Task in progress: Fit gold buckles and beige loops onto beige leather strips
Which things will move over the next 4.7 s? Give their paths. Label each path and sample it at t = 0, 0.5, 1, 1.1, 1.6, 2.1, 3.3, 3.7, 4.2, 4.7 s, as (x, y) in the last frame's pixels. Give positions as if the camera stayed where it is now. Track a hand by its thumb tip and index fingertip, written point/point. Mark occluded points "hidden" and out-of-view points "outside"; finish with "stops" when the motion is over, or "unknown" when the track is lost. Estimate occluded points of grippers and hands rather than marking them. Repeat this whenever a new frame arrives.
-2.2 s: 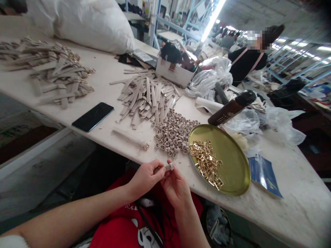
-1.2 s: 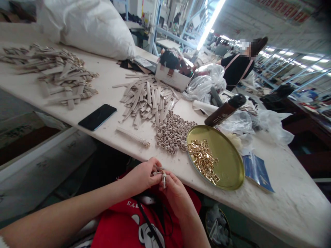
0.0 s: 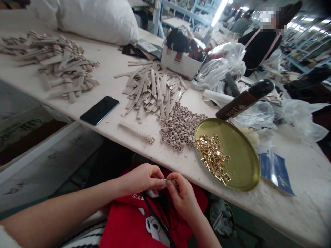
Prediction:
beige leather strip with gold buckle: (163, 183) (160, 187) (160, 184) (159, 183) (157, 169) (143, 135) (135, 125) stops
beige leather strip: hidden hidden hidden hidden hidden hidden (136, 203) (139, 193) (151, 168) (143, 191)
small beige loop: hidden hidden hidden hidden hidden hidden hidden hidden (178, 150) (169, 172)
left hand: (167, 184)/(163, 185) (164, 189)/(163, 190) (164, 190)/(157, 195) (164, 187)/(157, 192) (160, 170)/(155, 175) (147, 131)/(145, 134) (157, 189)/(159, 182) (157, 181)/(165, 173) (165, 162)/(166, 164) (162, 180)/(165, 188)
right hand: (168, 183)/(166, 183) (168, 188)/(164, 190) (167, 185)/(164, 184) (165, 184)/(162, 183) (164, 166)/(160, 166) (158, 150)/(160, 141) (185, 146)/(182, 144) (181, 142)/(181, 143) (181, 151)/(181, 148) (170, 168)/(168, 172)

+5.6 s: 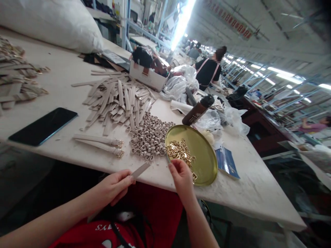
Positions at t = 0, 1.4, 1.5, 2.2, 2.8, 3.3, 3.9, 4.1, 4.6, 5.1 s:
beige leather strip: (127, 183) (118, 182) (123, 182) (131, 182) (131, 187) (130, 200) (133, 186) (129, 175) (135, 171) (146, 170)
gold buckle: (170, 161) (133, 181) (136, 180) (134, 179) (128, 187) (127, 198) hidden hidden hidden hidden
small beige loop: hidden hidden hidden hidden hidden hidden hidden hidden (151, 164) (156, 171)
left hand: (137, 178)/(135, 186) (132, 178)/(130, 183) (134, 181)/(130, 186) (130, 189)/(130, 189) (133, 187)/(127, 193) (130, 202)/(125, 208) (135, 186)/(132, 190) (132, 174)/(128, 183) (140, 171)/(138, 177) (150, 170)/(149, 172)
right hand: (170, 164)/(170, 163) (134, 185)/(135, 180) (139, 180)/(138, 179) (132, 182)/(136, 172) (136, 187)/(134, 191) (131, 203)/(134, 206) (143, 178)/(141, 179) (150, 161)/(151, 161) (152, 164)/(152, 166) (158, 174)/(158, 172)

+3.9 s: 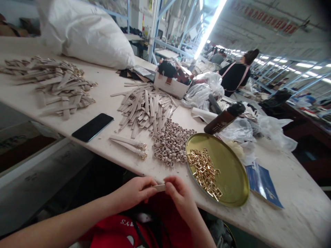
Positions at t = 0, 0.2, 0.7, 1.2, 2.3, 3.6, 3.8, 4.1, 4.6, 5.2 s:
beige leather strip: (157, 188) (153, 177) (159, 174) (169, 174) (162, 190) (155, 198) (154, 202) (152, 213) (150, 216) (144, 174)
gold buckle: hidden hidden hidden hidden (155, 183) (168, 197) (168, 203) (168, 212) (164, 217) (154, 176)
small beige loop: hidden hidden (173, 169) (179, 178) (165, 192) (158, 198) (156, 202) (155, 213) (152, 215) (147, 176)
left hand: (159, 188)/(156, 191) (156, 176)/(152, 184) (163, 174)/(160, 179) (173, 175)/(171, 177) (161, 193)/(162, 186) (160, 200)/(155, 199) (157, 205)/(154, 203) (156, 217)/(153, 213) (155, 220)/(153, 215) (142, 172)/(146, 163)
right hand: (166, 182)/(164, 183) (172, 166)/(172, 167) (173, 169)/(173, 171) (181, 181)/(181, 179) (177, 188)/(166, 195) (162, 195)/(161, 197) (161, 201)/(160, 203) (160, 209)/(158, 213) (155, 212)/(153, 211) (152, 174)/(148, 171)

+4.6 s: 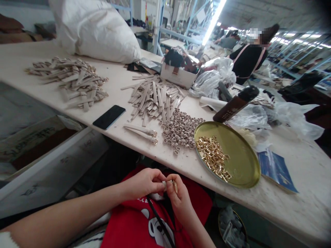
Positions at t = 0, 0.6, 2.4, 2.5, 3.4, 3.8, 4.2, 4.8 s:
beige leather strip: (163, 185) (155, 154) hidden hidden hidden hidden hidden hidden
beige leather strip: hidden hidden hidden hidden (156, 163) (149, 168) (150, 169) (168, 159)
gold buckle: (175, 187) (165, 155) hidden hidden hidden hidden hidden hidden
small beige loop: (164, 185) (159, 155) hidden hidden hidden hidden hidden hidden
small beige loop: hidden hidden hidden hidden hidden hidden (174, 155) (181, 156)
left hand: (168, 187)/(165, 186) (154, 151)/(157, 145) (141, 105)/(138, 105) (143, 104)/(140, 105) (169, 147)/(168, 152) (165, 156)/(169, 157) (166, 159)/(171, 158) (173, 159)/(172, 167)
right hand: (167, 182)/(165, 183) (163, 153)/(159, 152) unknown

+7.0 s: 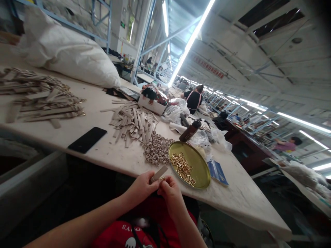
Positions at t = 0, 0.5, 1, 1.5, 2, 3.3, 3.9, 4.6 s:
beige leather strip: (156, 177) (160, 167) (167, 165) (164, 163) (167, 168) (165, 170) (152, 165) (162, 170)
gold buckle: (162, 180) (165, 170) (171, 167) (169, 166) (173, 166) hidden hidden hidden
small beige loop: hidden hidden hidden hidden hidden hidden (161, 161) (164, 168)
left hand: (161, 182)/(158, 185) (163, 170)/(160, 173) (168, 167)/(166, 169) (168, 165)/(166, 167) (167, 168)/(164, 174) (167, 170)/(161, 175) (155, 164)/(153, 169) (165, 167)/(163, 172)
right hand: (160, 181)/(162, 182) (165, 173)/(163, 179) (170, 167)/(170, 174) (169, 168)/(169, 166) (175, 165)/(174, 166) (165, 172)/(164, 175) (161, 162)/(161, 164) (167, 168)/(164, 169)

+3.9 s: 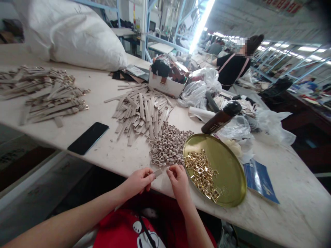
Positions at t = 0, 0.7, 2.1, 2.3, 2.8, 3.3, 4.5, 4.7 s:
beige leather strip: (154, 175) (166, 186) (159, 194) (162, 194) (164, 196) (165, 202) (157, 171) (158, 170)
beige leather strip: hidden hidden hidden hidden hidden hidden (125, 128) (130, 137)
gold buckle: hidden hidden (174, 197) (176, 196) (175, 199) (178, 206) hidden hidden
small beige loop: (168, 169) (170, 182) (162, 195) (165, 194) (166, 197) (167, 203) hidden hidden
left hand: (157, 175)/(155, 180) (168, 184)/(167, 190) (163, 200)/(162, 197) (165, 198)/(165, 198) (166, 199)/(166, 202) (168, 206)/(167, 207) (131, 140)/(130, 136) (129, 145)/(128, 143)
right hand: (167, 171)/(167, 172) (172, 183)/(170, 183) (167, 194)/(168, 191) (169, 192)/(168, 192) (169, 195)/(167, 197) (171, 200)/(167, 199) (164, 179)/(167, 171) (166, 180)/(169, 173)

